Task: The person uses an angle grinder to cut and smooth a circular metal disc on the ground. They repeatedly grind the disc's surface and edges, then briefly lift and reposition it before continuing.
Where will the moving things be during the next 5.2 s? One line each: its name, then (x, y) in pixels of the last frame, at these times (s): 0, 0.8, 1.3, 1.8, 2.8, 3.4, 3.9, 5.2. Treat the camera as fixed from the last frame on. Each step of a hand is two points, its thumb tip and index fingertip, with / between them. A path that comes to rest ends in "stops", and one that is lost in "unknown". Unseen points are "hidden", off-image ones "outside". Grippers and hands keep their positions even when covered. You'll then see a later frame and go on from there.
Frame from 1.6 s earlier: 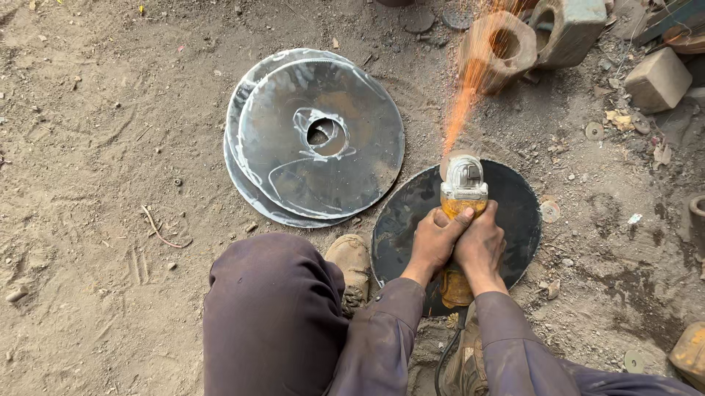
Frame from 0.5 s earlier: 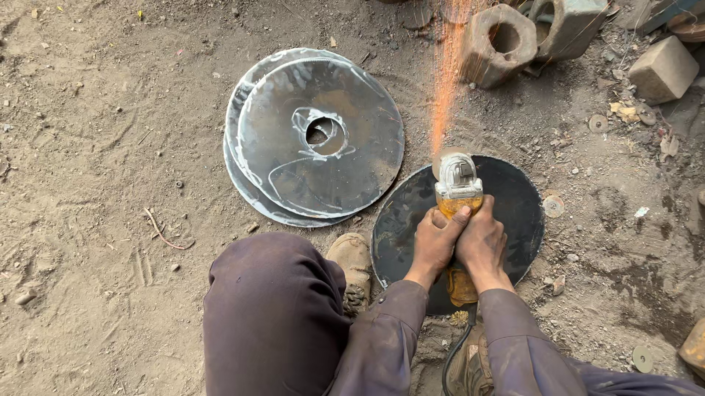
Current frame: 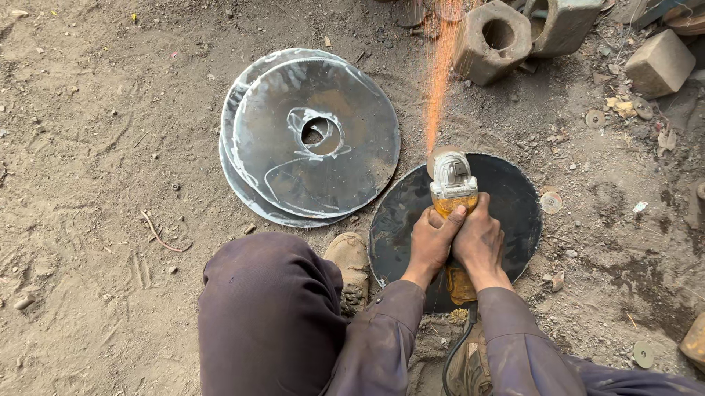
yellow angle grinder: (456, 210) (447, 195) (459, 209) (445, 206) (443, 210) (443, 214) (445, 216) (439, 218)
left hand: (476, 190)/(458, 191) (463, 173)/(448, 189) (478, 188)/(467, 177) (462, 188)/(456, 179) (463, 189)/(457, 181) (465, 195)/(452, 190) (466, 199)/(454, 189) (457, 204)/(445, 193)
right hand: (450, 209)/(473, 200) (445, 191)/(467, 187) (439, 212)/(478, 201) (429, 209)/(465, 196) (429, 209)/(460, 200) (422, 214)/(461, 203) (427, 218)/(463, 203) (426, 219)/(454, 203)

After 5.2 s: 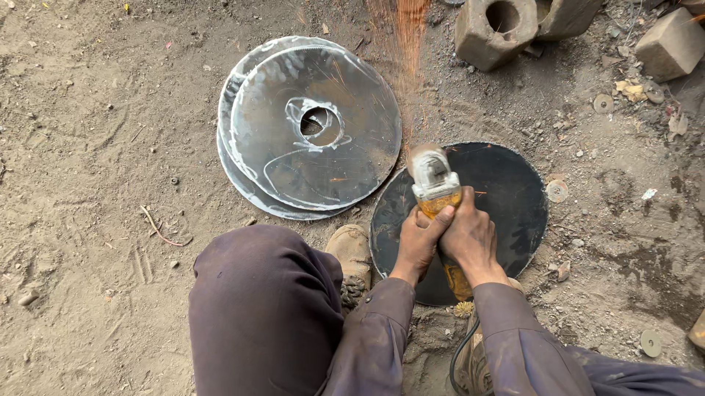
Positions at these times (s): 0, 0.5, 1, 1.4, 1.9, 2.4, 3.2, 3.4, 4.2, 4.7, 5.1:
yellow angle grinder: (442, 208) (443, 203) (449, 208) (450, 208) (440, 209) (428, 212) (446, 207) (438, 212) (432, 219) (476, 194) (488, 190)
left hand: (460, 193)/(448, 182) (460, 188)/(447, 182) (466, 194)/(455, 195) (466, 195)/(453, 189) (456, 195)/(447, 186) (442, 197)/(438, 185) (462, 193)/(448, 188) (457, 199)/(442, 191) (451, 202)/(436, 188) (498, 179)/(472, 187) (513, 172)/(498, 173)
right hand: (429, 210)/(458, 193) (427, 203)/(461, 191) (433, 209)/(469, 199) (428, 214)/(469, 197) (419, 213)/(458, 195) (423, 211)/(447, 194) (427, 209)/(464, 195) (423, 218)/(459, 199) (420, 222)/(451, 199) (476, 190)/(490, 192) (474, 192)/(507, 191)

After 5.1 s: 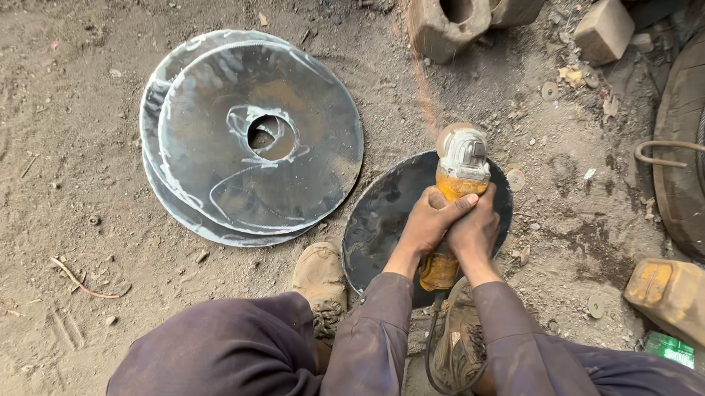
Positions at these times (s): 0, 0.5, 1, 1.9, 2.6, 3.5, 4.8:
yellow angle grinder: (458, 194) (446, 198) (441, 202) (460, 202) (459, 205) (450, 209) (445, 209)
left hand: (487, 182)/(467, 176) (471, 184)/(453, 173) (465, 192)/(449, 189) (485, 190)/(465, 191) (484, 192)/(464, 197) (476, 194)/(455, 202) (467, 196)/(454, 195)
right hand: (442, 193)/(473, 188) (420, 201)/(461, 188) (418, 202)/(453, 195) (455, 199)/(474, 196) (449, 203)/(473, 201) (443, 205)/(464, 199) (424, 206)/(460, 198)

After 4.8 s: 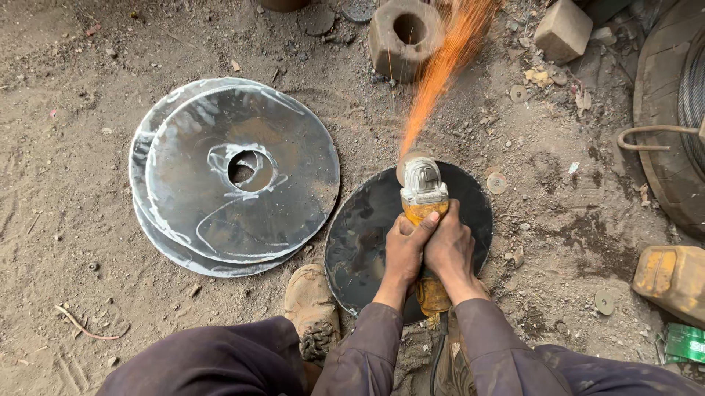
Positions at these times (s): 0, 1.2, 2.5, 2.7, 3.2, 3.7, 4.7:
yellow angle grinder: (426, 220) (427, 205) (426, 215) (425, 216) (424, 217) stops
right hand: (408, 219)/(443, 207) (424, 198)/(445, 195) (415, 214)/(443, 205) (421, 212)/(442, 203) stops

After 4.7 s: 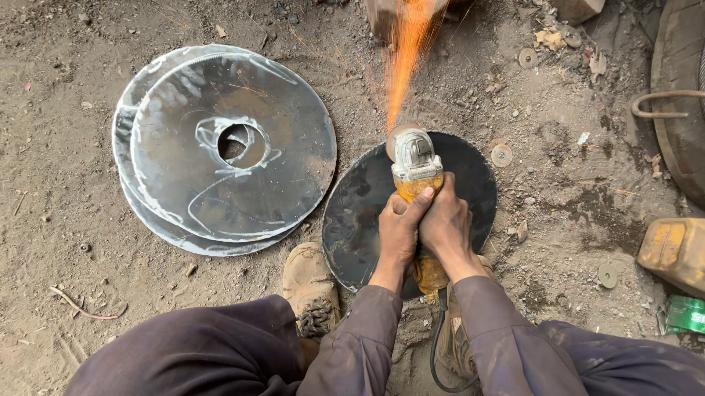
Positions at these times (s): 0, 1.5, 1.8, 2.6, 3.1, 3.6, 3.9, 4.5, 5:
yellow angle grinder: (420, 194) (414, 192) (412, 196) (411, 194) (404, 194) (408, 193) (406, 197) (393, 202) (444, 183)
left hand: (430, 186)/(423, 189) (424, 184)/(420, 186) (420, 189)/(416, 185) (422, 192)/(414, 188) (411, 190)/(408, 182) (417, 185)/(414, 187) (415, 191)/(412, 183) (401, 193)/(397, 184) (463, 173)/(449, 180)
right hand: (421, 192)/(439, 180) (411, 191)/(433, 176) (400, 198)/(428, 180) (400, 195)/(429, 179) (388, 200)/(421, 180) (393, 196)/(424, 179) (396, 198)/(424, 179) (388, 199)/(408, 182) (446, 179)/(460, 179)

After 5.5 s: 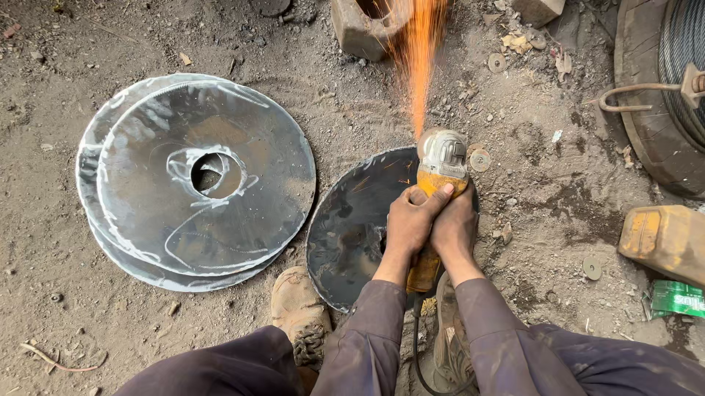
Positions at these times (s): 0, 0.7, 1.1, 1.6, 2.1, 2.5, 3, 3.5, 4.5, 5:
yellow angle grinder: (438, 195) (432, 200) (436, 198) (436, 197) (436, 199) (434, 202) (434, 199) (430, 195) (426, 202) (424, 203)
left hand: (452, 184)/(436, 196) (446, 189)/(429, 201) (451, 188)/(431, 206) (451, 188)/(432, 206) (451, 189)/(429, 208) (446, 193)/(429, 197) (446, 190)/(430, 203) (441, 185)/(424, 207) (437, 195)/(420, 199) (434, 195)/(418, 195)
right hand: (443, 186)/(452, 181) (440, 189)/(447, 186) (450, 186)/(450, 182) (445, 188)/(452, 186) (447, 189)/(449, 185) (443, 192)/(445, 189) (434, 191)/(447, 183) (432, 186)/(445, 183) (424, 196)/(440, 190) (416, 198)/(437, 190)

